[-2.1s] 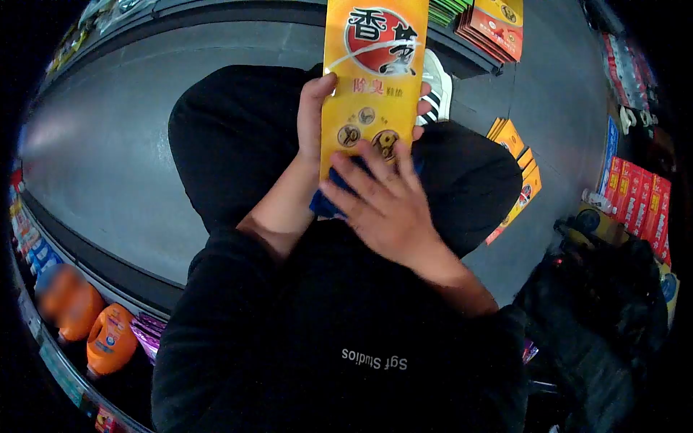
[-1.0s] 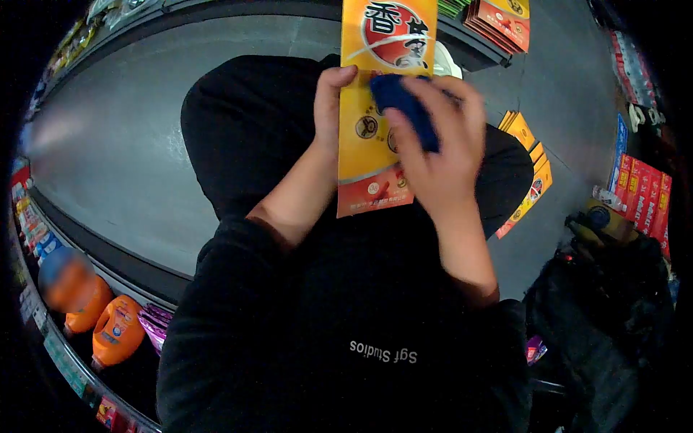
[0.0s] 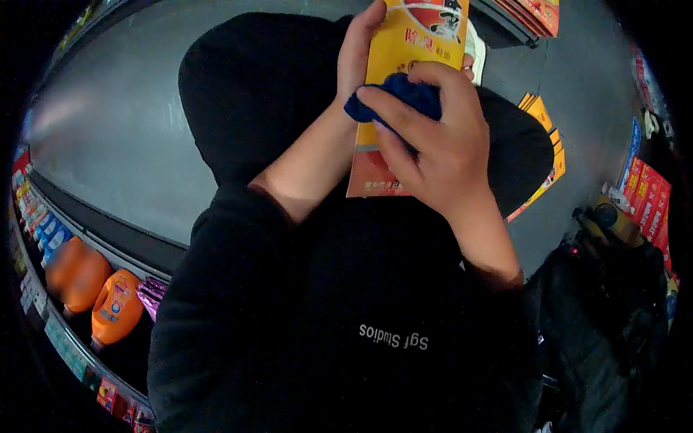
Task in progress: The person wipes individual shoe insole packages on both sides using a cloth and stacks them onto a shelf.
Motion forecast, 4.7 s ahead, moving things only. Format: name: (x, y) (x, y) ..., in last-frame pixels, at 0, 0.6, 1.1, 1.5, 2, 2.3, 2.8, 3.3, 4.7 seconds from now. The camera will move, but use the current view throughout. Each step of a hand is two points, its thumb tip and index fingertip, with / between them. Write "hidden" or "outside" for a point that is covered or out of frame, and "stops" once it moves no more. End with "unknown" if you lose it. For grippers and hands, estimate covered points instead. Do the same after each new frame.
yellow and red insole package: (416, 54) (360, 19) outside outside outside outside outside outside outside
dark blue cloth: (398, 100) (486, 123) (443, 135) (423, 78) (381, 96) (370, 102) (394, 89) (416, 73) (442, 129)
left hand: (373, 2)/(453, 23) outside (282, 2)/outside (224, 19)/outside (249, 19)/outside (261, 22)/outside (267, 18)/outside outside outside
right hand: (385, 127)/(369, 94) (513, 111)/(513, 84) (442, 91)/(431, 83) (411, 93)/(429, 57) (357, 140)/(357, 96) (362, 143)/(348, 108) (381, 126)/(376, 87) (390, 102)/(401, 58) (400, 131)/(435, 100)

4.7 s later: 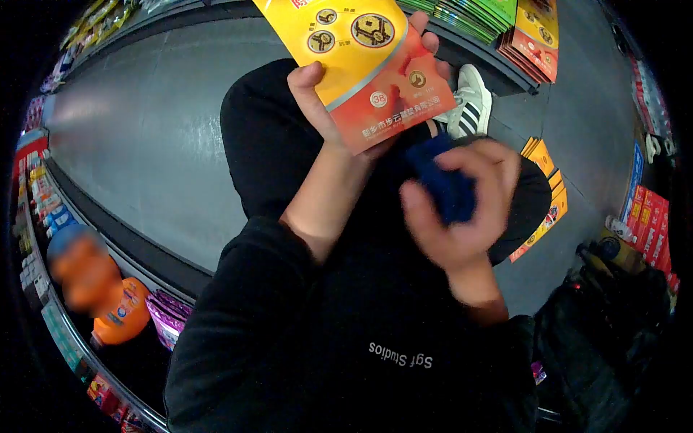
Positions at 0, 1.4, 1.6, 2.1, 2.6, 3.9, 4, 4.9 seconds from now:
yellow and red insole package: (336, 15) (350, 8) (363, 14) (387, 25) (430, 40) (437, 113) (440, 124) (438, 118)
dark blue cloth: (444, 180) (474, 156) (457, 171) (469, 144) (457, 178) (455, 204) (462, 197) (438, 181)
left hand: (311, 58)/(419, 20) (295, 75)/(409, 22) (308, 72)/(417, 33) (330, 77)/(421, 49) (393, 100)/(406, 83) (406, 177)/(413, 127) (408, 189)/(423, 142) (377, 135)/(420, 137)
right hand: (413, 181)/(439, 158) (464, 169)/(474, 129) (445, 170)/(446, 139) (469, 150)/(476, 113) (456, 156)/(451, 151) (434, 203)/(455, 190) (444, 189)/(462, 181) (429, 201)/(443, 173)

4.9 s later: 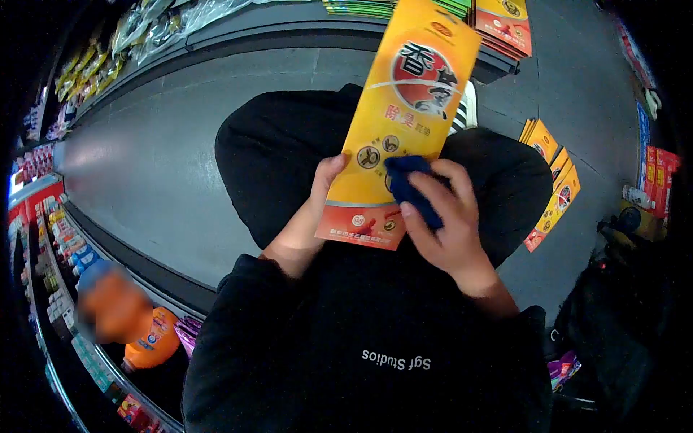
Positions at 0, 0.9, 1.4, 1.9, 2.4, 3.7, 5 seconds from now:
yellow and red insole package: (403, 121) (417, 149) (421, 156) (427, 168) (434, 165) (445, 201) (432, 205)
dark blue cloth: (412, 184) (401, 184) (383, 196) (417, 151) (412, 173) (493, 109) (484, 93)
left hand: (340, 151)/(393, 144) (348, 143)/(414, 146) (362, 144)/(429, 155) (381, 198)/(428, 178) (374, 200)/(421, 173) (418, 222)/(459, 194) (423, 223)/(472, 179)
right hand: (407, 206)/(415, 176) (399, 203)/(396, 174) (381, 212)/(369, 191) (415, 178)/(407, 149) (413, 194)/(398, 172) (481, 123)/(481, 100) (487, 111)/(474, 74)

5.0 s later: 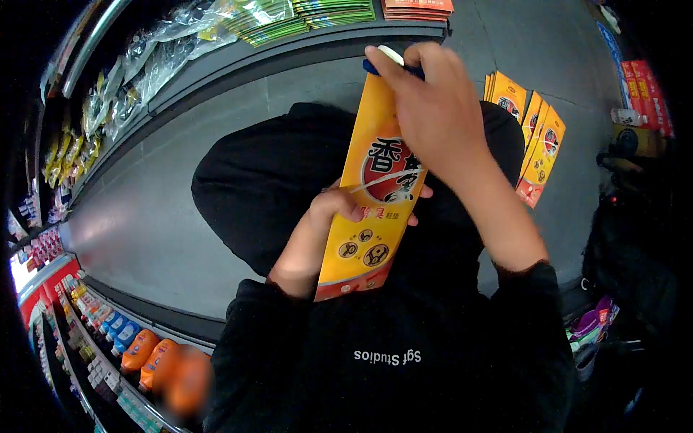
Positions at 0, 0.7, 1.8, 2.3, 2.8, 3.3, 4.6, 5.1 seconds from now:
yellow and red insole package: (374, 197) (380, 197) (372, 166) (352, 190) (347, 197) (342, 182) (339, 192) (338, 191)
dark blue cloth: (392, 69) (396, 80) (466, 67) (433, 67) (439, 96) (383, 148) (393, 113) (394, 81)
left hand: (362, 218)/(415, 158) (367, 224)/(417, 156) (376, 97)/(375, 74) (381, 95)/(385, 95) (379, 100)/(380, 105) (334, 81)/(340, 84) (318, 91)/(334, 91) (318, 82)/(335, 78)
right hand: (405, 85)/(372, 56) (390, 84)/(386, 55) (425, 8)/(408, 5) (394, 44)/(393, 44) (415, 105)/(406, 98) (375, 166)/(368, 111) (388, 141)/(374, 121) (382, 92)/(379, 62)

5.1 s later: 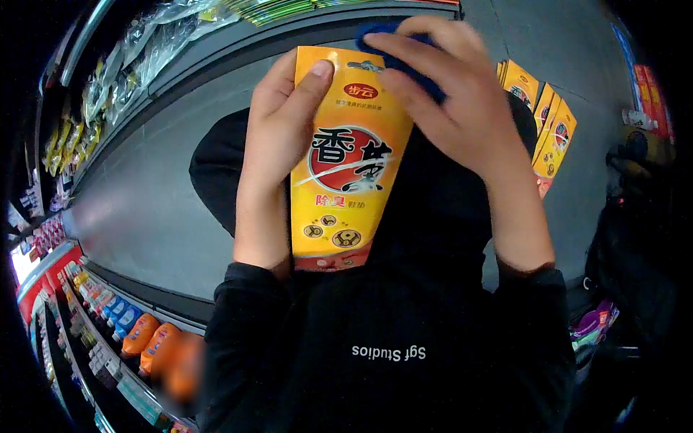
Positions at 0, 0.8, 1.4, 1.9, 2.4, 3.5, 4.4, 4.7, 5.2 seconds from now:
yellow and red insole package: (342, 175) (336, 163) (340, 111) (318, 151) (347, 162) (342, 177) (293, 145) (300, 108) (279, 99)
dark blue cloth: (406, 60) (449, 84) (373, 136) (431, 76) (314, 78) (358, 108) (414, 181) (429, 146) (334, 196)
left hand: (322, 58)/(342, 55) (297, 46)/(316, 40) (359, 97)/(274, 32) (236, 83)/(334, 47) (275, 86)/(333, 57) (286, 117)/(324, 93) (222, 112)/(290, 52) (248, 134)/(331, 80) (234, 138)/(259, 81)
right hand: (393, 70)/(389, 39) (453, 40)/(434, 53) (340, 146)/(349, 112) (438, 103)/(427, 29) (317, 96)/(294, 47) (362, 163)/(340, 127) (387, 196)/(393, 161) (408, 145)/(418, 116) (333, 218)/(307, 189)

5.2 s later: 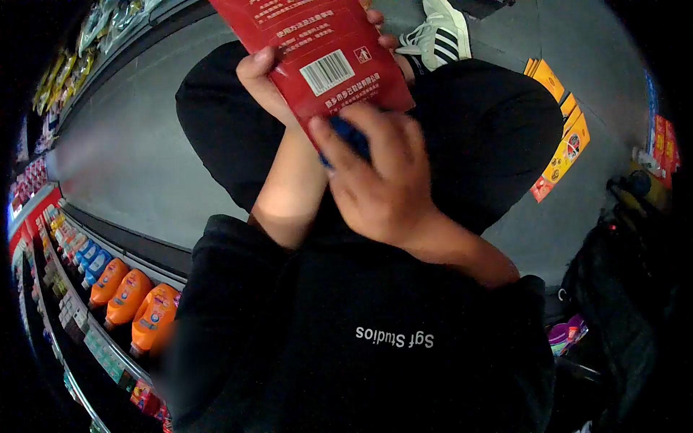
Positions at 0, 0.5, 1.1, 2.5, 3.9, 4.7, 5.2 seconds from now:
yellow and red insole package: (301, 22) (292, 35) (329, 9) (450, 20) (481, 28) hidden outside
dark blue cloth: (346, 141) (444, 160) (465, 80) (525, 57) (518, 168) (559, 9) (532, 2)
left hand: (237, 54)/(281, 1) (217, 41)/outside (240, 41)/(376, 4) (443, 55)/(423, 6) (473, 49)/(455, 16) outside outside
right hand: (338, 167)/(316, 125) (439, 178)/(460, 117) (497, 86)/(476, 39) (509, 77)/(527, 38) (498, 147)/(498, 124) outside outside

